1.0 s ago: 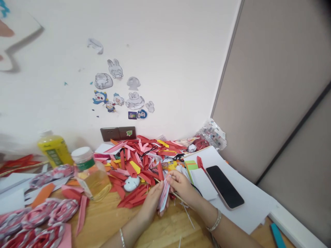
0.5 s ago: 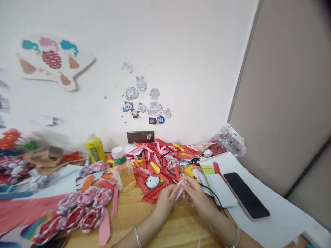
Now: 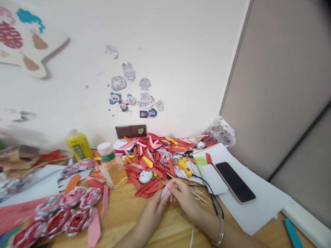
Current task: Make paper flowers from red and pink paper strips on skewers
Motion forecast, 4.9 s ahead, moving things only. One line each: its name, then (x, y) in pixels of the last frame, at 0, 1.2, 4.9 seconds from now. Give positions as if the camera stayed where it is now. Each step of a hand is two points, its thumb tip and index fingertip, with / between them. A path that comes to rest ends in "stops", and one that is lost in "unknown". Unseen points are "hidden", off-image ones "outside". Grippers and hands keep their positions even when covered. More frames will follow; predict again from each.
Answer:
left hand: (170, 194)/(173, 198) (164, 198)/(170, 203) unknown
right hand: (168, 184)/(167, 189) (171, 186)/(169, 189) (172, 181)/(174, 188)

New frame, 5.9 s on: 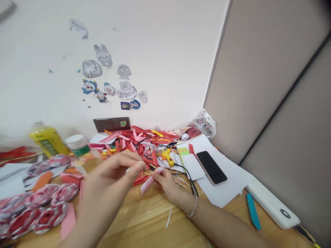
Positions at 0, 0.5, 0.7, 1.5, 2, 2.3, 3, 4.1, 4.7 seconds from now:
bundle of folded pink and white paper strips: (151, 181) (148, 181) (146, 185) (142, 183) (132, 181) (130, 179) (126, 179) (144, 136) (150, 135)
thin silver wire tie: hidden hidden hidden hidden hidden hidden hidden (165, 119) (167, 129)
left hand: (137, 167)/(139, 171) (152, 182)/(152, 188) (148, 184)/(148, 195) (143, 184)/(141, 194) (133, 182)/(133, 188) (131, 182)/(133, 184) (129, 179)/(130, 182) (147, 145)/(149, 141) (144, 140)/(152, 141)
right hand: (151, 173)/(154, 176) (147, 177)/(150, 181) (143, 181)/(146, 186) (143, 181)/(142, 175) (150, 201)/(150, 202) (149, 203)/(149, 207) (141, 222)/(143, 219) (154, 125)/(151, 132) (158, 126)/(155, 130)

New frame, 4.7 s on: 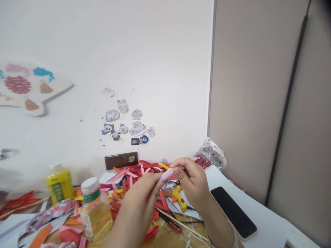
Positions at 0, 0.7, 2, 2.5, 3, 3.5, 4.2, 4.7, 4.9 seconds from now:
bundle of folded pink and white paper strips: (166, 176) (157, 168) (159, 169) stops
thin silver wire tie: (181, 169) (161, 171) hidden hidden hidden hidden hidden hidden hidden
left hand: (161, 182)/(168, 182) (158, 172)/(159, 183) (155, 176)/(151, 170) (155, 176)/(155, 168) (157, 173)/(160, 170) (154, 175)/(156, 172) (154, 175)/(158, 178) (156, 175)/(158, 181) (160, 176)/(162, 168)
right hand: (173, 167)/(170, 170) (161, 171)/(162, 182) (159, 170)/(158, 177) (159, 170)/(159, 178) (159, 173)/(158, 179) (159, 173)/(157, 179) (158, 174)/(160, 181) (157, 176)/(157, 179) (161, 169)/(160, 173)

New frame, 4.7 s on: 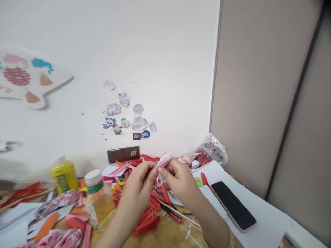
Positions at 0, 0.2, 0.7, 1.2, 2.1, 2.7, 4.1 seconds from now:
left hand: (158, 168)/(160, 174) (162, 169)/(163, 161) (157, 171)/(161, 162) (162, 168)/(162, 181) (161, 165)/(158, 179) (163, 172)/(167, 176) (168, 173)/(169, 194)
right hand: (159, 169)/(159, 172) (163, 162)/(162, 166) (160, 164)/(161, 170) (164, 168)/(165, 170) (163, 168)/(168, 175) (166, 169)/(165, 171) (169, 168)/(169, 169)

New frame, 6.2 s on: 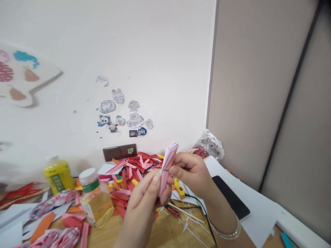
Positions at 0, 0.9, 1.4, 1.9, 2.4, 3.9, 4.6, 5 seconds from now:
bundle of folded pink and white paper strips: (166, 167) (162, 159) (163, 157) (163, 159) (163, 164) (161, 161) (166, 170) (162, 158)
thin silver wire tie: (165, 170) (160, 164) (157, 166) (159, 167) (162, 166) (157, 171) (165, 172) (161, 162)
left hand: (161, 171)/(170, 181) (157, 170)/(160, 163) (156, 172)/(162, 168) (160, 169)/(163, 176) (164, 169)/(162, 186) (158, 175)/(159, 171) (164, 172)/(160, 194) (163, 172)/(159, 157)
right hand: (168, 168)/(164, 170) (164, 165)/(161, 170) (160, 171)/(160, 182) (164, 168)/(164, 180) (165, 167)/(171, 166) (156, 176)/(160, 181) (166, 175)/(164, 170) (163, 162)/(163, 171)

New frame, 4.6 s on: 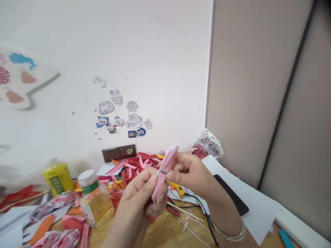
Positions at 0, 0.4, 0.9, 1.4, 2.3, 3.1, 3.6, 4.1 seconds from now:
bundle of folded pink and white paper strips: (163, 171) (161, 159) (161, 158) (163, 167) (165, 173) (164, 164) (163, 174) (163, 158)
thin silver wire tie: (163, 172) (159, 162) (158, 165) (162, 167) (164, 177) (162, 170) (162, 177) (161, 164)
left hand: (162, 173)/(158, 194) (161, 173)/(157, 158) (157, 171)/(162, 163) (160, 172)/(163, 185) (161, 173)/(163, 193) (167, 174)/(165, 190) (161, 179)/(160, 199) (166, 170)/(167, 177)
right hand: (164, 176)/(163, 170) (161, 163)/(162, 171) (162, 168)/(160, 171) (163, 169)/(163, 165) (166, 181)/(159, 177) (164, 172)/(160, 166) (164, 179)/(166, 185) (161, 163)/(168, 170)

